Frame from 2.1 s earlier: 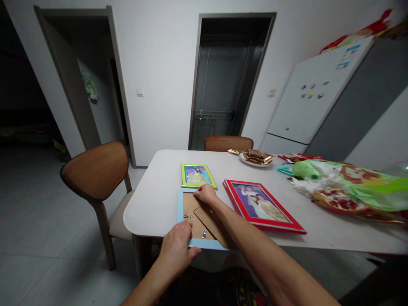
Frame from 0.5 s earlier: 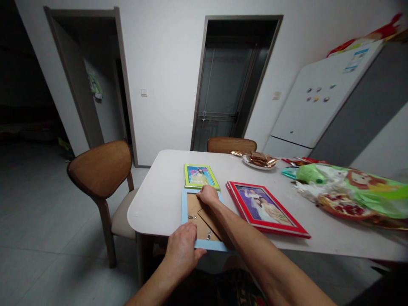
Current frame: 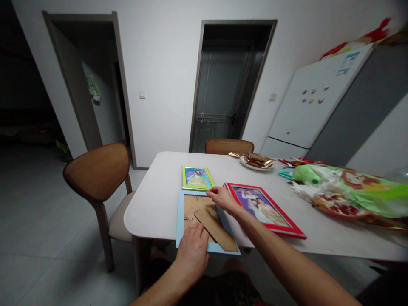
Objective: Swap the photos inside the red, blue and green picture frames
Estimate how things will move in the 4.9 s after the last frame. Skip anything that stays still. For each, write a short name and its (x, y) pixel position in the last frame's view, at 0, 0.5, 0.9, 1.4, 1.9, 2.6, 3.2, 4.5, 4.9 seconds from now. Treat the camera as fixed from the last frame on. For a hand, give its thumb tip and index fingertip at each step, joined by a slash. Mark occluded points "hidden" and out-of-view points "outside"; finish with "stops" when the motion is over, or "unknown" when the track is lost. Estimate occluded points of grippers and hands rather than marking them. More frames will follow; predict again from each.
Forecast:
light blue picture frame: (205, 221) (218, 201) (261, 200) (262, 204) stops
green picture frame: (198, 178) (198, 178) (198, 178) (198, 178) (200, 177) (204, 211) (189, 200) (194, 211) (196, 213)
brown backing board with stand: hidden hidden hidden hidden hidden hidden (190, 199) (194, 210) (197, 206)
photo of woman in yellow dress: (198, 178) (198, 178) (198, 178) (198, 178) (200, 176) (204, 209) hidden hidden hidden
left hand: (207, 257)/(211, 236) (222, 210)/(213, 201) (245, 218)/(243, 204) (242, 221)/(238, 208) (194, 204)/(191, 196) (221, 245)/(223, 230) (182, 213)/(173, 197) (191, 239)/(190, 228) (193, 240)/(192, 228)
right hand: (209, 192)/(208, 194) (222, 210)/(218, 204) (279, 201)/(274, 193) (269, 195)/(266, 187) (193, 188)/(194, 183) (226, 211)/(219, 204) (201, 212)/(198, 201) (193, 226)/(193, 227) (185, 209)/(183, 208)

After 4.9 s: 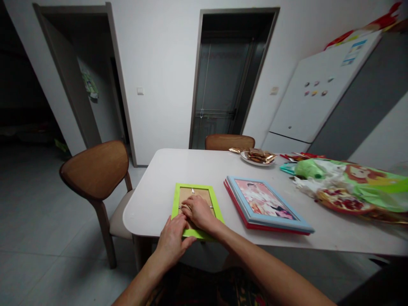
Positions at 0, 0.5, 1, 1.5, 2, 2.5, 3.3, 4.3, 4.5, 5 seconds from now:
green picture frame: (196, 211) (197, 211) (197, 211) (199, 211) (201, 212) (202, 210) (203, 208) (209, 206) (206, 209) (205, 210)
brown backing board with stand: (196, 204) (194, 210) (196, 210) (198, 210) (200, 211) (198, 204) (160, 210) (152, 212) stops
photo of woman in yellow dress: hidden hidden hidden hidden hidden hidden (201, 207) (192, 188) (172, 199) (176, 207)
left hand: (193, 238)/(192, 226) (193, 239)/(192, 225) (194, 238)/(192, 224) (194, 238)/(192, 219) (195, 240)/(194, 222) (197, 234)/(195, 220) (145, 210)/(144, 204) (189, 206)/(191, 190) (163, 207)/(161, 193) (161, 218)/(160, 208)
right hand: (184, 207)/(183, 206) (191, 195)/(192, 195) (194, 193)/(193, 191) (204, 201)/(199, 195) (210, 199)/(207, 200) (203, 209)/(201, 205) (219, 210)/(220, 202) (218, 202)/(222, 188) (222, 205)/(223, 195) (221, 209)/(221, 202)

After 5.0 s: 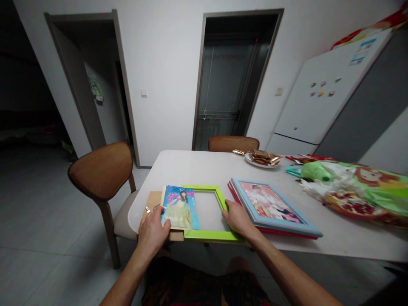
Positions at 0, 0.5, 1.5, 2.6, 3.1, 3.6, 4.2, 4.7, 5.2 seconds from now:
brown backing board with stand: (155, 208) (155, 208) (155, 208) (155, 208) (155, 208) (155, 208) (162, 213) (175, 205) (209, 208)
photo of woman in yellow dress: (180, 208) (183, 208) (196, 198) (208, 205) (207, 207) (205, 209) (207, 207) (207, 207) hidden
left hand: (166, 219)/(164, 209) (169, 219)/(166, 210) (189, 202)/(187, 194) (198, 230)/(198, 216) (197, 231)/(197, 216) (198, 231)/(198, 219) (152, 238)/(151, 217) (168, 227)/(167, 212) (201, 227)/(200, 219)
right hand: (226, 210)/(225, 204) (200, 209)/(197, 201) (209, 200)/(205, 194) (218, 197)/(212, 192) (217, 198)/(213, 193) (212, 199)/(216, 199) (174, 220)/(175, 212) (189, 222)/(183, 208) (223, 222)/(215, 210)

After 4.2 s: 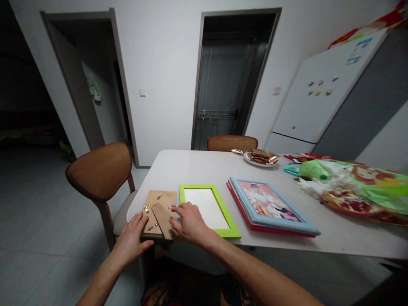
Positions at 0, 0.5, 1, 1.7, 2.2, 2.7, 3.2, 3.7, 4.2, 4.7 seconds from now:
brown backing board with stand: (159, 213) (173, 206) (204, 207) (202, 208) (201, 208) (201, 207) (201, 208) (200, 207) (202, 214) (200, 216)
left hand: (150, 239)/(149, 217) (166, 227)/(166, 212) (199, 227)/(199, 219) (201, 240)/(199, 230) (198, 239)/(198, 228) (198, 239)/(197, 227) (197, 240)/(197, 228) (197, 243)/(198, 227) (197, 248)/(198, 230) (196, 250)/(198, 232)
right hand: (173, 220)/(174, 212) (188, 222)/(181, 208) (221, 221)/(213, 210) (217, 224)/(211, 214) (213, 223)/(206, 219) (204, 238)/(198, 229) (204, 232)/(199, 224) (190, 214)/(188, 216) (198, 197)/(195, 198) (194, 194)/(195, 194)

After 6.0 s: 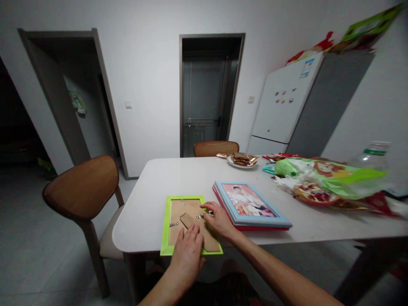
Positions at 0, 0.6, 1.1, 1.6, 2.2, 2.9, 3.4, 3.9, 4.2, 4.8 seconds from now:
light blue picture frame: (249, 202) (249, 202) (249, 202) (249, 202) (249, 202) (191, 186) (183, 184) stops
red picture frame: (248, 217) (248, 217) (248, 217) (248, 217) (248, 217) (194, 192) (180, 201) stops
green picture frame: (189, 224) (204, 218) (232, 201) (265, 180) (267, 196) (191, 176) (187, 180) stops
brown backing board with stand: (190, 223) (188, 214) hidden hidden hidden hidden hidden hidden hidden hidden
photo of woman in yellow dress: hidden hidden hidden (303, 185) (278, 195) (192, 173) (187, 178) stops
left hand: (200, 259)/(203, 239) (197, 237)/(203, 228) unknown
right hand: (206, 213)/(200, 207) (218, 224)/(210, 215) (212, 231)/(207, 227) (248, 194)/(243, 191) (269, 199)/(267, 201) unknown

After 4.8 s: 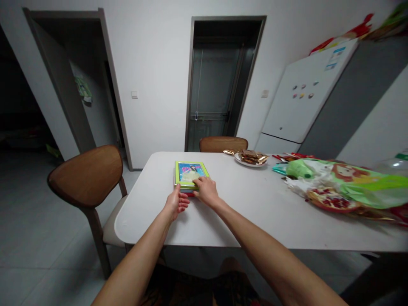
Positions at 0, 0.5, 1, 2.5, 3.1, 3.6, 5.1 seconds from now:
green picture frame: (191, 174) (207, 199) (204, 235) (198, 230) stops
brown backing board with stand: hidden hidden (204, 233) (196, 227) stops
photo of woman in yellow dress: (191, 173) (210, 199) hidden hidden hidden hidden hidden
left hand: (180, 182)/(187, 196) (207, 211)/(205, 201) (216, 280)/(224, 249) (188, 267)/(182, 226) (189, 266)/(181, 225) (188, 264)/(182, 224) (191, 263)/(183, 224)
right hand: (194, 190)/(193, 182) (218, 188)/(218, 177) (225, 225)/(215, 208) (197, 223)/(194, 221) (195, 234)/(187, 231) (199, 250)/(197, 249) (202, 230)/(202, 226)

